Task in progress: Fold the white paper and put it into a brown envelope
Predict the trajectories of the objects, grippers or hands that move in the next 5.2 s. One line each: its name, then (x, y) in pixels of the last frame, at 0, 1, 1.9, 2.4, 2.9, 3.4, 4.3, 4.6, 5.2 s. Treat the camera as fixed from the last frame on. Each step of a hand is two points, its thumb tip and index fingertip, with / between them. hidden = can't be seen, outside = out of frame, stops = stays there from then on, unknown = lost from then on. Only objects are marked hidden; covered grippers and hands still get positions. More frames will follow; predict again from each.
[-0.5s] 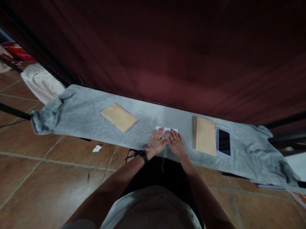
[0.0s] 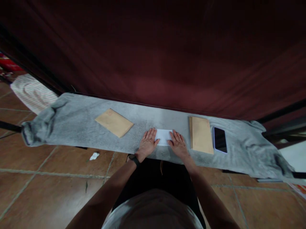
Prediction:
white folded paper: (162, 137) (167, 128) (164, 140) stops
left hand: (158, 140)/(156, 131) (157, 128)/(158, 127) (167, 145)/(167, 137) (163, 145)/(164, 136) (163, 145)/(157, 136) (163, 148)/(159, 137) (163, 159)/(161, 147) (168, 158)/(167, 146) (168, 155)/(167, 145)
right hand: (169, 142)/(170, 133) (173, 129)/(169, 124) (171, 151)/(168, 145) (164, 143)/(163, 136) (167, 144)/(166, 135) (169, 143)/(169, 134) (167, 153)/(166, 144) (168, 153)/(167, 144) (171, 153)/(171, 143)

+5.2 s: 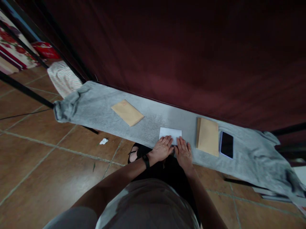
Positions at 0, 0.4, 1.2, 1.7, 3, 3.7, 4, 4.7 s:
white folded paper: (170, 136) (170, 136) (170, 136) (170, 136) (169, 136) (168, 125) (168, 130) (171, 137)
left hand: (173, 149)/(172, 140) (171, 139)/(170, 130) (168, 138)/(168, 130) (164, 138)/(162, 130) (162, 135)/(161, 132) (163, 126)/(163, 126) (161, 133)/(164, 132) (165, 150)/(172, 148)
right hand: (175, 148)/(177, 139) (175, 147)/(177, 139) (173, 138)/(173, 131) (177, 138)/(179, 131) (172, 129)/(171, 130) (172, 123)/(169, 122) (175, 135)/(169, 132) (184, 147)/(177, 140)

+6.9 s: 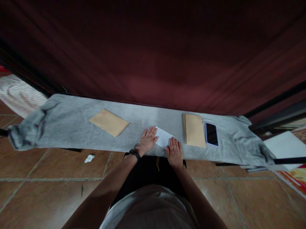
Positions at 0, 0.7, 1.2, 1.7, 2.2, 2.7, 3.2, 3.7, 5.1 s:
left hand: (157, 138)/(157, 129) (168, 141)/(170, 135) (169, 141)/(172, 135) (161, 136)/(161, 128) (154, 135)/(155, 132) (158, 133)/(156, 136) (161, 138)/(158, 135) (152, 137)/(150, 128) (156, 146)/(156, 136)
right hand: (167, 148)/(170, 139) (168, 153)/(168, 145) (172, 147)/(170, 140) (171, 145)/(171, 137) (171, 145)/(171, 138) (161, 147)/(165, 136) (168, 138)/(168, 137) (171, 140)/(171, 139) (163, 142)/(163, 134)

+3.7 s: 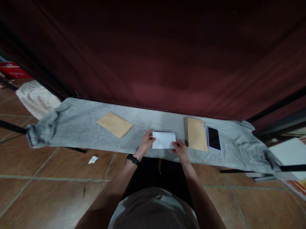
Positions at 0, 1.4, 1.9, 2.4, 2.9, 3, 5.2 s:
brown envelope: (115, 124) (115, 124) (114, 124) (138, 132) (140, 142) (141, 144) (145, 147)
left hand: (155, 139)/(153, 131) (158, 148)/(159, 139) (126, 134)/(125, 132) (147, 146)/(149, 144) (146, 159)/(152, 138) (146, 159)/(153, 138) (143, 155)/(152, 141)
right hand: (173, 143)/(174, 141) (165, 145)/(166, 137) (165, 144)/(165, 137) (154, 137)/(153, 137) (155, 148)/(153, 144) (156, 148)/(153, 144) (161, 147)/(160, 147)

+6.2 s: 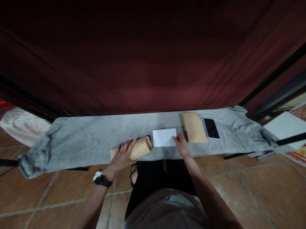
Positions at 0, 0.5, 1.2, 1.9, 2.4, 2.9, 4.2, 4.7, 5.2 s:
white folded paper: (164, 137) (162, 143) (158, 144) (164, 140) hidden hidden hidden hidden hidden
brown envelope: (131, 150) (131, 150) (143, 147) (148, 147) (155, 132) (160, 133) (157, 131) stops
left hand: (134, 159)/(136, 140) (135, 159)/(136, 140) (145, 158)/(147, 138) (150, 157)/(153, 138) (151, 143)/(144, 135) (159, 145)/(157, 140) (156, 146)/(158, 145) (156, 151)/(159, 144) (163, 147)/(163, 139)
right hand: (173, 137)/(174, 137) (170, 142)/(169, 144) (163, 143)/(161, 146) (164, 144)/(165, 140) (168, 141)/(167, 139) (169, 142)/(168, 140) (166, 145)/(164, 144) (159, 154)/(156, 147) (163, 154)/(161, 146)

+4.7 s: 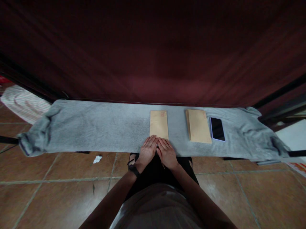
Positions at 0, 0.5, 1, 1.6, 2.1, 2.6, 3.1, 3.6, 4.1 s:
brown envelope: (159, 126) (159, 126) (159, 126) (159, 126) (159, 126) (159, 126) (157, 124) (151, 123) (154, 129)
left hand: (155, 146)/(159, 139) (163, 143)/(164, 135) (165, 119)/(167, 113) (166, 130)/(169, 124) (164, 149)/(165, 138) (156, 146)/(156, 138) (156, 143)/(161, 136) (150, 136)/(151, 138) (156, 143)/(158, 150)
right hand: (158, 149)/(156, 141) (162, 149)/(161, 142) (163, 148)/(161, 140) (163, 149)/(161, 141) (163, 149)/(161, 141) (167, 144)/(167, 136) (168, 133)/(165, 131) (161, 137)/(157, 130) (158, 149)/(155, 142)

